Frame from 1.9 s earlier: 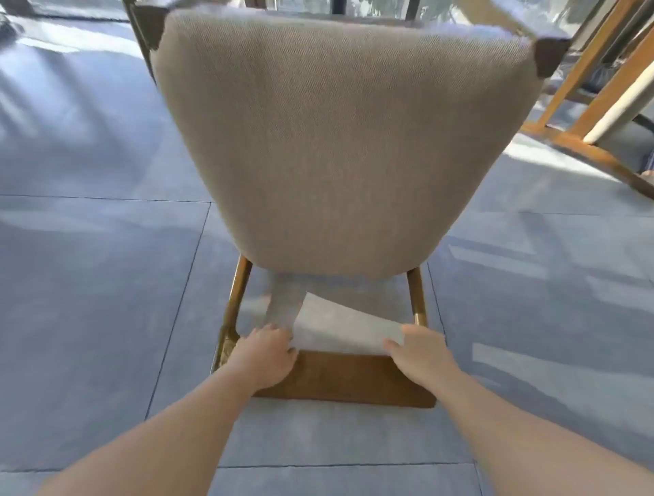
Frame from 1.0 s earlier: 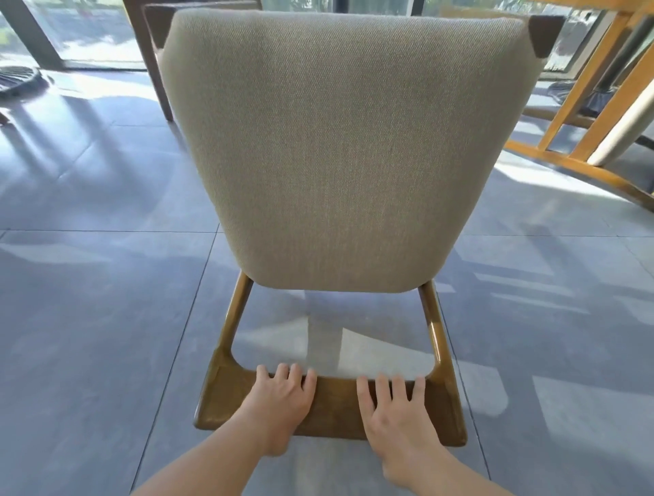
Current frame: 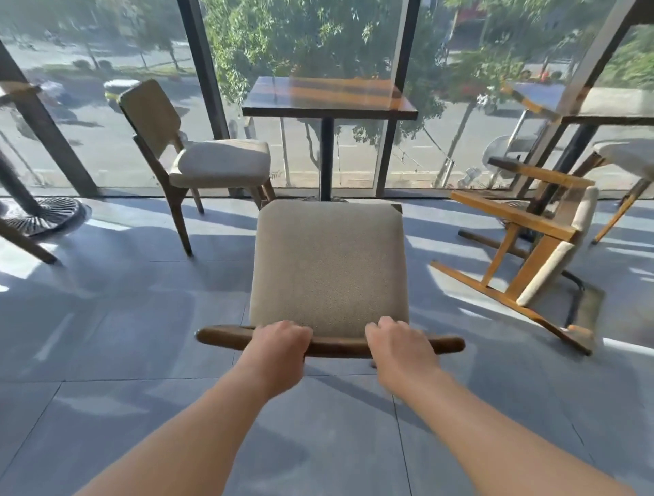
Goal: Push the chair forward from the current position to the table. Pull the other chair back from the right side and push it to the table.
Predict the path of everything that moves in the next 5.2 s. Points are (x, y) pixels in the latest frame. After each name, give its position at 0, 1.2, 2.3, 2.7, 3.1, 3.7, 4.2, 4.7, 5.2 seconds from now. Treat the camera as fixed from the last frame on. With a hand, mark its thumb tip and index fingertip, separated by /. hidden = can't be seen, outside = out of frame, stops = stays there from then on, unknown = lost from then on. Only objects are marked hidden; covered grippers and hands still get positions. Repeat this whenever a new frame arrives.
wooden chair with beige seat: (329, 281) (328, 215) (326, 210) stops
left hand: (294, 347)/(301, 351) (321, 189)/(320, 187) (399, 137)/(393, 146) outside outside outside outside outside outside
right hand: (384, 356)/(376, 344) (368, 192)/(364, 193) (421, 141)/(427, 142) outside outside outside outside outside outside

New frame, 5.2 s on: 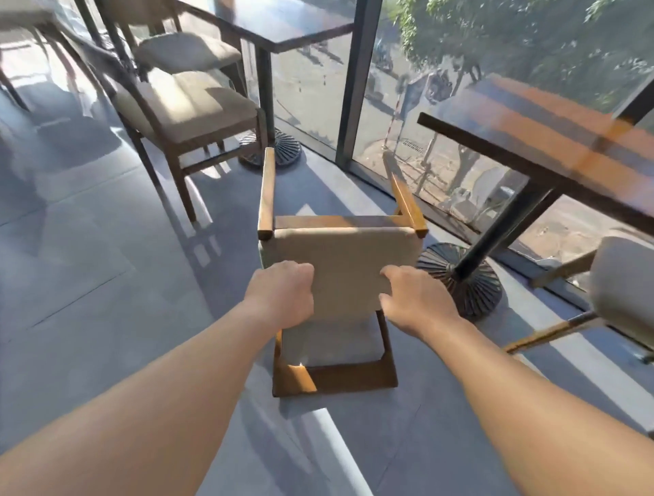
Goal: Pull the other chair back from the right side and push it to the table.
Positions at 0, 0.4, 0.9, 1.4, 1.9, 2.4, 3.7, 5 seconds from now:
wooden chair with beige seat: (337, 286) (337, 286) (334, 274) (331, 277) (328, 262) (306, 226) (308, 140) (335, 94)
left hand: (301, 286)/(302, 286) (312, 347)/(314, 346) (324, 381)/(321, 375) (301, 390)/(317, 361) (294, 396)/(305, 367) (260, 324)/(270, 313) (279, 140)/(278, 138) (374, 74)/(369, 78)
right hand: (381, 292)/(383, 275) (364, 351)/(364, 340) (363, 390)/(356, 362) (365, 391)/(356, 364) (368, 396)/(358, 367) (364, 316)/(352, 304) (357, 130)/(350, 137) (405, 60)/(401, 59)

